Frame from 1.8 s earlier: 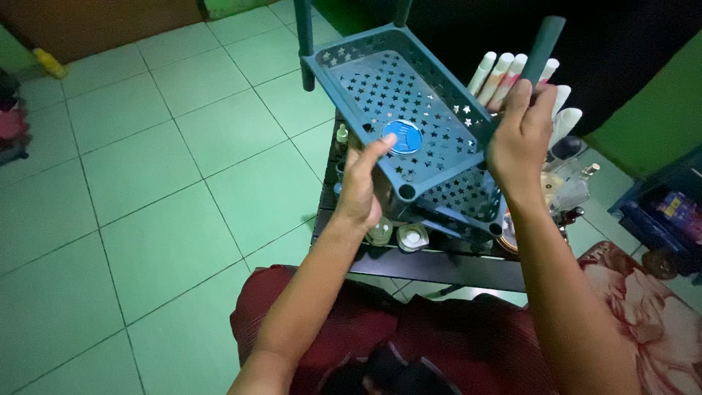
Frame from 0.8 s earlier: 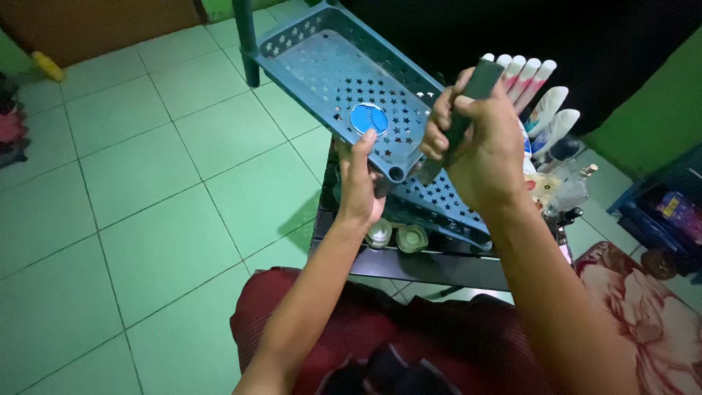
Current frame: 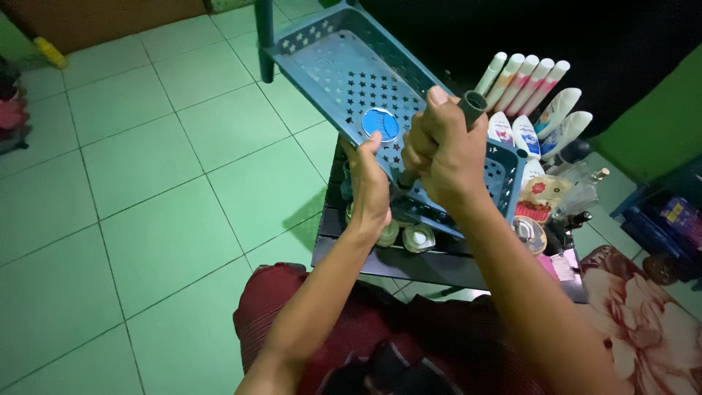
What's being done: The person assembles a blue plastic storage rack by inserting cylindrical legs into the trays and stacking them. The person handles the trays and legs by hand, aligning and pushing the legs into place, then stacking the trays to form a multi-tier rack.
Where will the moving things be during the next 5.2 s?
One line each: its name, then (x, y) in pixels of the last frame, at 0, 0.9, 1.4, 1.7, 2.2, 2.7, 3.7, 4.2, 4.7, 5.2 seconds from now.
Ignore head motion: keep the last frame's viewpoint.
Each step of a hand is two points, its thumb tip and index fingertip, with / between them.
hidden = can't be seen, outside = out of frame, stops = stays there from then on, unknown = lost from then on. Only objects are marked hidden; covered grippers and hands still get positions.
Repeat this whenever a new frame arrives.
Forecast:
blue plastic tray with round blue label: (360, 93) (395, 83) (388, 71) (390, 72) (398, 76) (400, 78) (397, 76) (409, 79) (426, 86) (445, 102)
blue cylindrical rack leg: (441, 140) (438, 157) (439, 156) (446, 160) (450, 141) (448, 137) (446, 147) (453, 140) (410, 134) (393, 114)
blue cylindrical rack leg: hidden hidden hidden hidden (371, 70) (431, 57) (424, 60) (421, 58) (426, 68) (431, 77)
left hand: (373, 137)/(374, 120) (380, 134)/(400, 139) (377, 132)/(387, 130) (385, 130)/(395, 131) (405, 123)/(412, 131) (391, 120)/(392, 117) (391, 122)/(405, 126) (400, 124)/(423, 128) (392, 119)/(422, 136) (384, 111)/(415, 135)
right hand: (440, 93)/(446, 136) (422, 122)/(433, 165) (423, 117)/(418, 160) (439, 117)/(429, 154) (447, 93)/(433, 120) (428, 81)/(450, 127) (431, 89)/(424, 134) (478, 65)/(450, 117) (562, 77)/(453, 93) (513, 111)/(490, 130)

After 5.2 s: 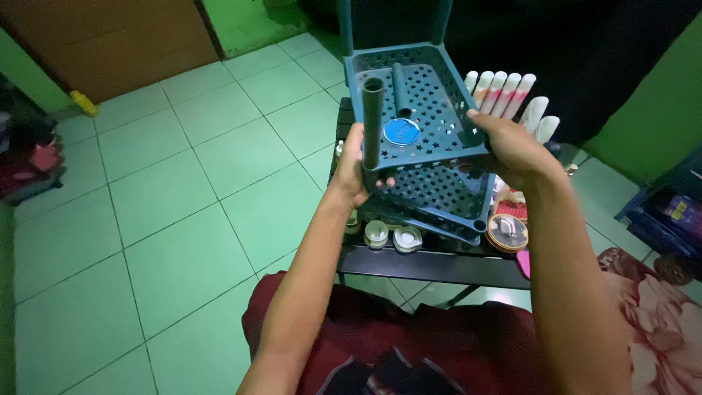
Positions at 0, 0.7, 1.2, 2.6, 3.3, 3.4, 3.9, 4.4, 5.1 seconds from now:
blue plastic tray with round blue label: (415, 110) (405, 120) (409, 149) (402, 103) (410, 92) (408, 91) (389, 92) (388, 95) (383, 89)
blue cylindrical rack leg: (372, 124) (363, 125) (344, 146) (300, 76) (314, 47) (309, 48) (296, 52) (307, 59) (299, 64)
blue cylindrical rack leg: (400, 90) (382, 103) (370, 112) (472, 123) (468, 128) (471, 131) (484, 111) (439, 129) (422, 142)
left hand: (363, 121)/(392, 140) (356, 128)/(373, 138) (350, 141)/(364, 152) (315, 146)/(336, 139) (397, 132)/(404, 117) (390, 130)/(405, 118) (386, 135)/(399, 135) (395, 144)/(387, 128) (385, 150)/(380, 139)
right hand: (473, 112)/(459, 131) (462, 118)/(455, 126) (403, 103)/(375, 93) (450, 107)/(447, 124) (447, 103)/(441, 125) (467, 103)/(448, 133) (495, 83)/(479, 95) (438, 86)/(441, 118) (407, 115)/(417, 145)

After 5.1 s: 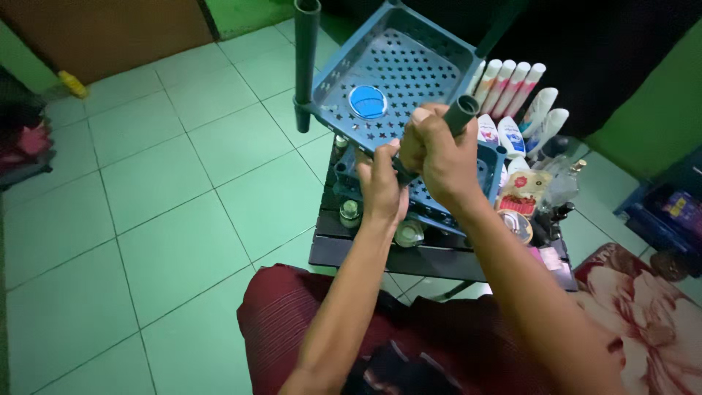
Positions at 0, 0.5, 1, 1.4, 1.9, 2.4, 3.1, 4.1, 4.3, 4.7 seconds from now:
blue plastic tray with round blue label: (393, 82) (392, 84) (393, 86) (398, 87) (404, 84) (456, 93) (437, 94) (435, 87) (448, 88) (438, 88)
blue cylindrical rack leg: (305, 53) (313, 40) (311, 51) (305, 63) (326, 35) (340, 37) (320, 47) (331, 42) (340, 35) (331, 36)
blue cylindrical rack leg: (434, 140) (436, 123) (433, 129) (427, 143) (436, 135) (422, 131) (403, 145) (412, 147) (414, 143) (409, 134)
left hand: (393, 147)/(388, 134) (395, 133)/(402, 133) (388, 148)/(390, 137) (385, 154)/(379, 142) (398, 142)/(400, 132) (380, 137)/(397, 132) (372, 141)/(386, 146) (379, 142)/(394, 147) (379, 136)/(395, 131) (379, 133)/(395, 130)
right hand: (420, 112)/(430, 143) (525, 25)/(446, 64) (423, 63)/(453, 112) (423, 70)/(427, 127) (454, 59)/(434, 99) (390, 79)/(414, 115) (370, 92)/(387, 135) (390, 86)/(400, 130) (413, 73)/(403, 103) (399, 55)/(426, 111)

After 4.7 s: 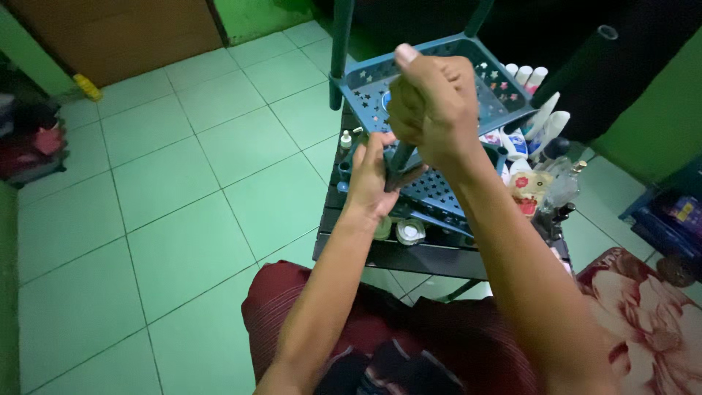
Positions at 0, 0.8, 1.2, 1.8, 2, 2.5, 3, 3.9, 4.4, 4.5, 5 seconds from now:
blue plastic tray with round blue label: (444, 88) (419, 84) (407, 77) (398, 100) (376, 86) (355, 94) (321, 81) (280, 81) (283, 81) (282, 83) (288, 83)
blue cylindrical rack leg: (341, 35) (332, 27) (295, 30) (306, 46) (274, 48) (249, 54) (204, 55) (151, 59) (157, 58) (157, 59) (167, 56)
blue cylindrical rack leg: (415, 129) (401, 115) (301, 103) (291, 115) (254, 105) (253, 123) (210, 125) (189, 129) (194, 133) stops
blue plastic tray without label: (430, 189) (430, 189) (430, 189) (430, 189) (430, 189) (415, 150) (422, 142) (465, 100) (471, 104) (471, 109) (477, 131)
left hand: (386, 130)/(401, 128) (374, 118)/(387, 112) (317, 103)/(340, 99) (306, 117)/(337, 113) (284, 112)/(311, 105) (275, 125)/(296, 112) (242, 127)/(263, 115) (214, 131)/(229, 115) (218, 133)/(233, 117) (219, 134)/(232, 119) (222, 133)/(238, 117)
right hand: (408, 52)/(432, 107) (465, 56)/(432, 86) (572, 127)/(562, 125) (482, 144)/(503, 111) (486, 156)/(489, 146) (433, 220)/(434, 204) (452, 214)/(453, 199) (497, 185)/(501, 173) (500, 189)/(499, 183) (499, 193)/(497, 186) (496, 206)/(488, 194)

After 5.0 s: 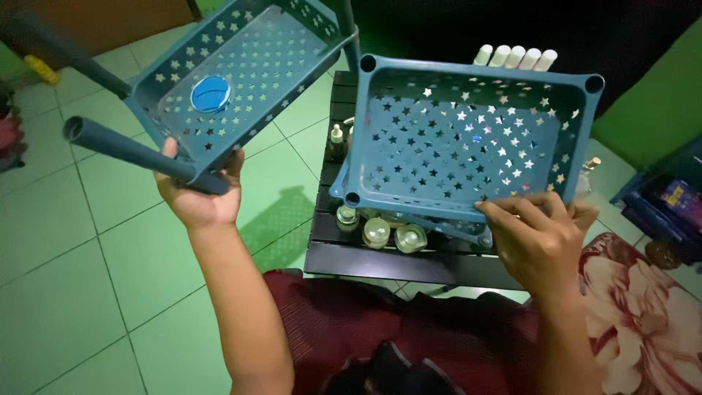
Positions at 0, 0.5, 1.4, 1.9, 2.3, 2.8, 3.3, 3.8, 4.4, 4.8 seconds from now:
blue plastic tray with round blue label: (241, 79) (248, 79) (262, 80) (297, 93) (308, 92) (313, 90) (328, 99) (344, 110) (369, 132) (375, 143)
blue cylindrical rack leg: (75, 57) (87, 51) (93, 42) (141, 39) (159, 38) (161, 39) (187, 40) (209, 40) (244, 41) (274, 41)
blue cylindrical rack leg: (129, 150) (134, 148) (182, 164) (187, 172) (206, 171) (197, 165) (218, 163) (238, 166) (253, 186) (273, 180)
blue plastic tray without label: (469, 143) (459, 153) (543, 113) (546, 145) (484, 185) (434, 185) (408, 183) (401, 194) stops
left hand: (164, 148)/(185, 125) (169, 145)/(193, 125) (194, 151)/(209, 122) (208, 151)/(226, 125) (219, 152)/(237, 121) (217, 150)/(240, 123) (232, 152)/(267, 128) (248, 153)/(276, 133) (268, 162)/(295, 134) (264, 158)/(293, 147)
right hand: (492, 215)/(483, 202) (485, 224)/(477, 213) (579, 220)/(582, 205) (581, 241)/(588, 231) (538, 260)/(530, 239) (474, 253)/(469, 233) (440, 237)/(444, 218) (444, 218)/(469, 197) (474, 193)/(503, 154) (467, 188)/(472, 161)

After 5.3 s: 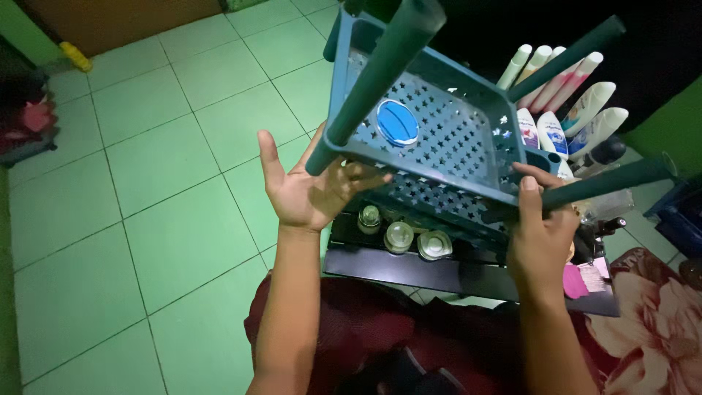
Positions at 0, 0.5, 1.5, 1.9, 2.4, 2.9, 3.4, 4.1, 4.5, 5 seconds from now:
blue plastic tray with round blue label: (428, 123) (434, 105) (393, 105) (395, 110) (386, 111) (341, 93) (290, 87) (384, 109) (353, 36) (382, 14)
blue cylindrical rack leg: (349, 9) (338, 10) (316, 12) (318, 19) (310, 26) (249, 20) (179, 19) (308, 15) outside outside
blue cylindrical rack leg: (378, 75) (367, 49) (261, 97) (261, 91) (266, 91) (189, 96) (122, 101) (253, 84) (215, 14) outside
blue plastic tray without label: (455, 200) (455, 200) (455, 200) (455, 200) (481, 193) (501, 172) (540, 172) outside outside outside
left hand: (258, 139)/(347, 114) (331, 197)/(356, 111) (382, 146)/(365, 125) (381, 145)/(363, 127) (382, 145)/(361, 129) (329, 132)/(312, 114) (271, 120)/(260, 108) (369, 140)/(355, 121) (343, 62)/(327, 53) (370, 30)/(364, 33)
right hand: (529, 180)/(518, 171) (529, 172)/(518, 165) (522, 218)/(546, 190) (488, 249)/(496, 228) (498, 247)/(498, 229) (511, 251)/(511, 235) (543, 261)/(539, 241) (660, 208)/(672, 190) (664, 162)/(669, 146) (633, 82)/(633, 74)

